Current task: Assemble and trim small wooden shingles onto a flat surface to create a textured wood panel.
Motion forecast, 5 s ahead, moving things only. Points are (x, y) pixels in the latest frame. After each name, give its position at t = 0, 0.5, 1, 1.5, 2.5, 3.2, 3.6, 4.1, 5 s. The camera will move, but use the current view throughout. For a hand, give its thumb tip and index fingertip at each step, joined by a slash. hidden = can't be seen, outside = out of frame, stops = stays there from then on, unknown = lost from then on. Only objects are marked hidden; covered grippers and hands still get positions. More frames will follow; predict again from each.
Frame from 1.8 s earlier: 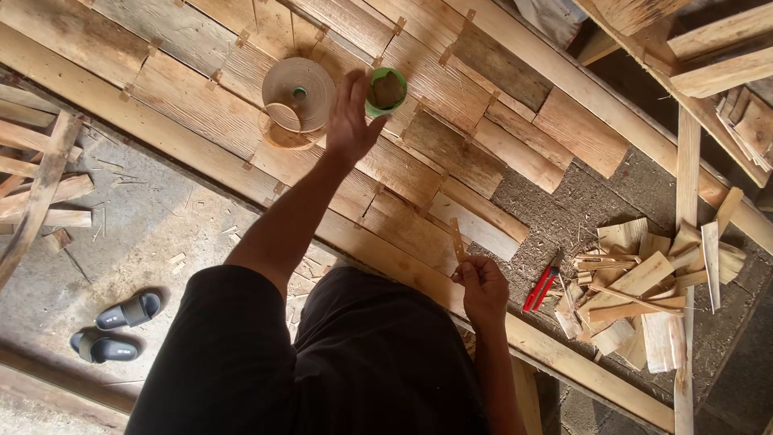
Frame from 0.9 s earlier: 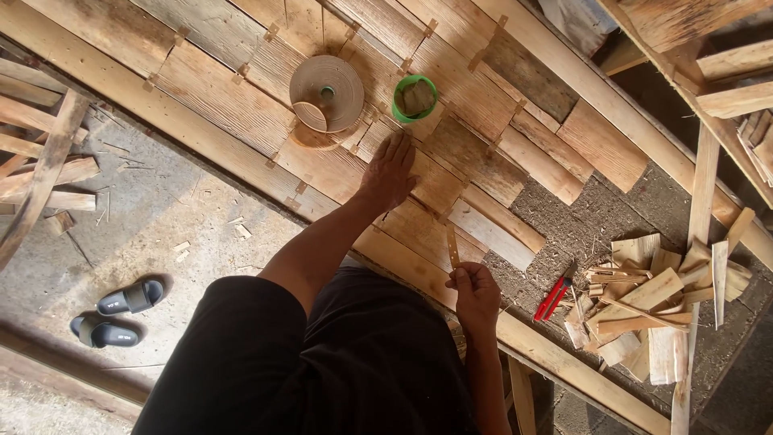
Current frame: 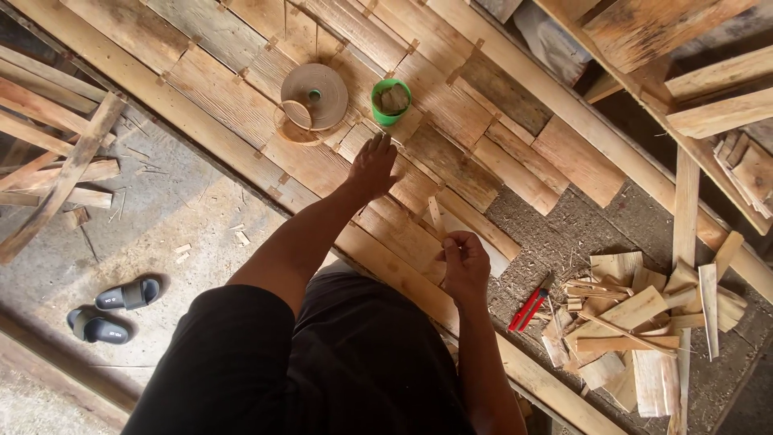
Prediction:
brown paper tape strip: (437, 219) (440, 210) (401, 194) (388, 129) (379, 89) (374, 78) (371, 71) (379, 89) (388, 96)
left hand: (399, 178)/(391, 147) (430, 214)/(431, 208) (389, 185)/(382, 183) (377, 117)/(375, 119) (400, 101)/(365, 97) (398, 100)/(365, 98) (371, 94)/(371, 97) (391, 94)/(364, 98) (370, 80)/(365, 73)
right hand: (448, 239)/(447, 237) (442, 219)/(439, 215) (411, 203)/(410, 194) (398, 138)/(398, 138) (396, 105)/(411, 99) (416, 107)/(424, 94) (388, 89)/(401, 79) (399, 110)/(410, 100) (407, 98)/(416, 83)

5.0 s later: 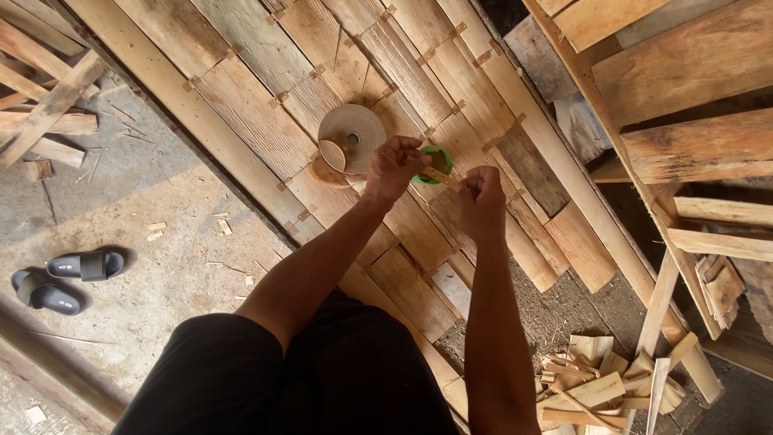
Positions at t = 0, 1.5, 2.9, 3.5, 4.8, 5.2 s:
brown paper tape strip: (440, 176) (430, 167) (432, 168) (418, 186) (472, 307) (476, 317)
left hand: (427, 158)/(422, 145) (422, 179)/(409, 172) (427, 177)/(414, 170) (411, 199)/(399, 189) (460, 320)/(462, 310) (457, 322)/(463, 317)
right hand: (457, 185)/(470, 174) (421, 167)/(442, 157) (428, 165)/(446, 158) (441, 156)/(458, 154) (476, 308)/(492, 300) (487, 325)/(506, 314)

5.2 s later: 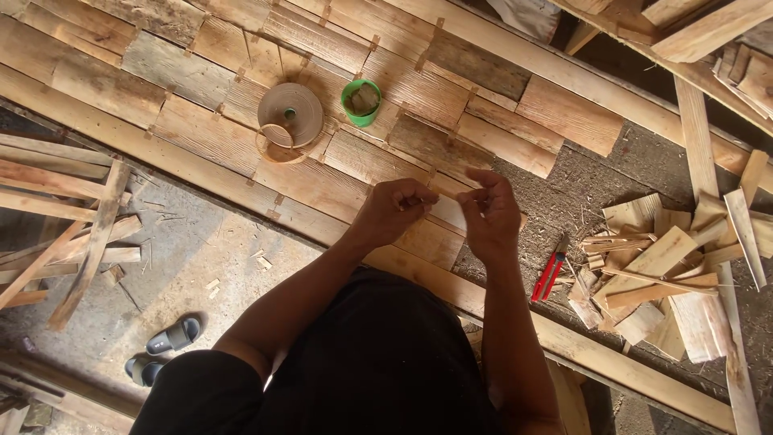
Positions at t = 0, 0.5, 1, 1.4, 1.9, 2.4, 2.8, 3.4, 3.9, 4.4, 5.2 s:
brown paper tape strip: (444, 193) (420, 198) (421, 204) (432, 204) (432, 208) (425, 214) (419, 199) (419, 211) (472, 230) (480, 191) hidden
red utility knife: (550, 273) (549, 266) (555, 263) (529, 243) (468, 234) (447, 228) (467, 235) (555, 259) (561, 265) stops
left hand: (429, 207)/(434, 200) (422, 206)/(425, 190) (424, 208)/(431, 185) (431, 214)/(444, 191) (431, 220)/(449, 191) (431, 224)/(447, 197) (415, 214)/(433, 179) (426, 221)/(411, 167) (478, 244)/(478, 182) (484, 209)/(492, 149) (453, 152)/(450, 124)
right hand: (459, 195)/(471, 176) (539, 259)/(567, 258) (549, 265)/(570, 269) (526, 251)/(537, 241) (472, 243)/(472, 228) (457, 241)/(455, 227) (479, 247)/(474, 239) (554, 271)/(560, 268) (504, 232)/(502, 225) (487, 194)/(488, 190) (486, 109)/(487, 109)

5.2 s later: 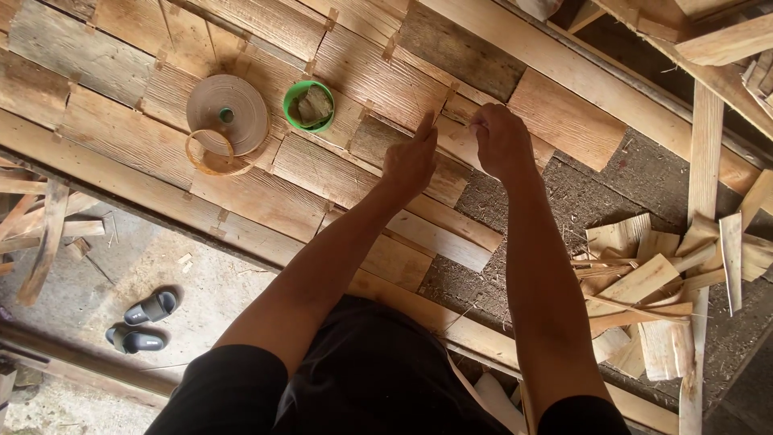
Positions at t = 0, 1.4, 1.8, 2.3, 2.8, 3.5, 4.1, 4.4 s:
short brown paper tape piece: (453, 121) (443, 110) (442, 113) (445, 107) (442, 103) (444, 103) (437, 105) (436, 104)
right hand: (475, 124)/(476, 123) (446, 109)/(452, 101) (438, 111)/(454, 100) (436, 112)/(462, 97) (442, 96)/(464, 91) (435, 108)/(459, 86) (432, 121)/(456, 84) (438, 110)/(460, 92)

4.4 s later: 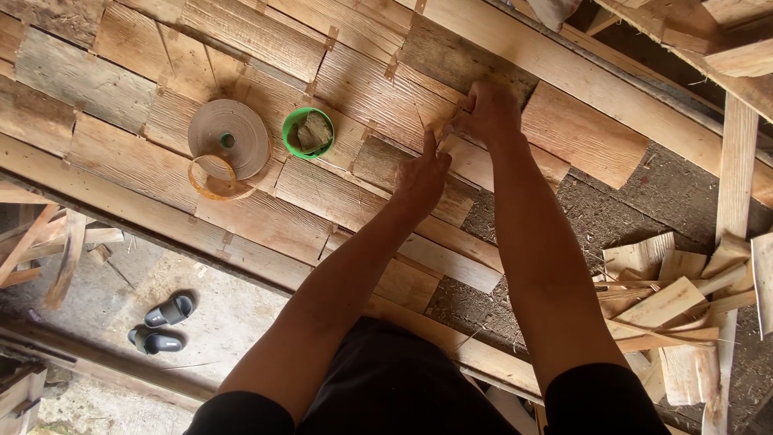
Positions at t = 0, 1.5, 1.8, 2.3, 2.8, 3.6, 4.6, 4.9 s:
brown paper tape strip: hidden hidden hidden (446, 306) (456, 313) (472, 307) (458, 303) (447, 290)
red utility knife: (550, 341) (550, 341) (550, 341) (550, 341) (550, 341) (550, 341) (550, 341) (556, 314)
left hand: (436, 174)/(437, 154) (432, 185)/(435, 146) (438, 247)/(433, 183) (447, 314)/(450, 261) (460, 317)/(449, 295) (465, 311)/(464, 285) (459, 318)/(471, 296) (449, 301)/(459, 279)
right hand: (449, 128)/(472, 111) (473, 166)/(480, 148) (466, 214)/(459, 204) (452, 285)/(460, 265) (463, 319)/(477, 317) (484, 315)/(498, 315) (540, 302)/(552, 290) (542, 310)/(570, 308)

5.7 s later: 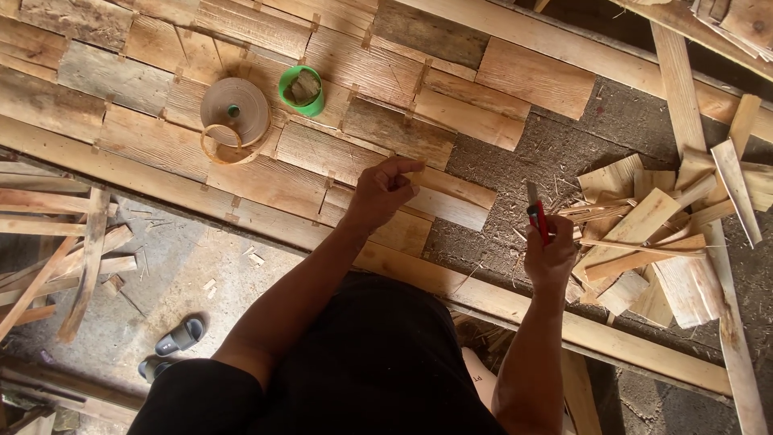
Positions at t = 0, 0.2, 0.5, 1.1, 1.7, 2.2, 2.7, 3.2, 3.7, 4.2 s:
brown paper tape strip: (413, 179) (410, 179) (413, 181) (387, 181) (430, 192) (434, 163) (486, 106) (473, 78) stops
red utility knife: (539, 219) (542, 216) (512, 212) (540, 227) (529, 225) (529, 225) (529, 225) (529, 225) hidden hidden
left hand: (417, 190)/(422, 162) (413, 190)/(421, 163) (414, 191)/(421, 164) (400, 190)/(394, 163) (428, 205)/(426, 166) (434, 165)/(424, 133) (446, 130)/(440, 119) (459, 126)/(455, 89) (462, 119)/(460, 83) (475, 118)/(464, 75)
right hand: (532, 228)/(546, 219) (542, 225)/(552, 219) (515, 228)/(520, 217) (541, 236)/(548, 233) (442, 200)/(439, 196) (441, 162)/(442, 161) (496, 96)/(497, 99) (482, 66)/(482, 68) stops

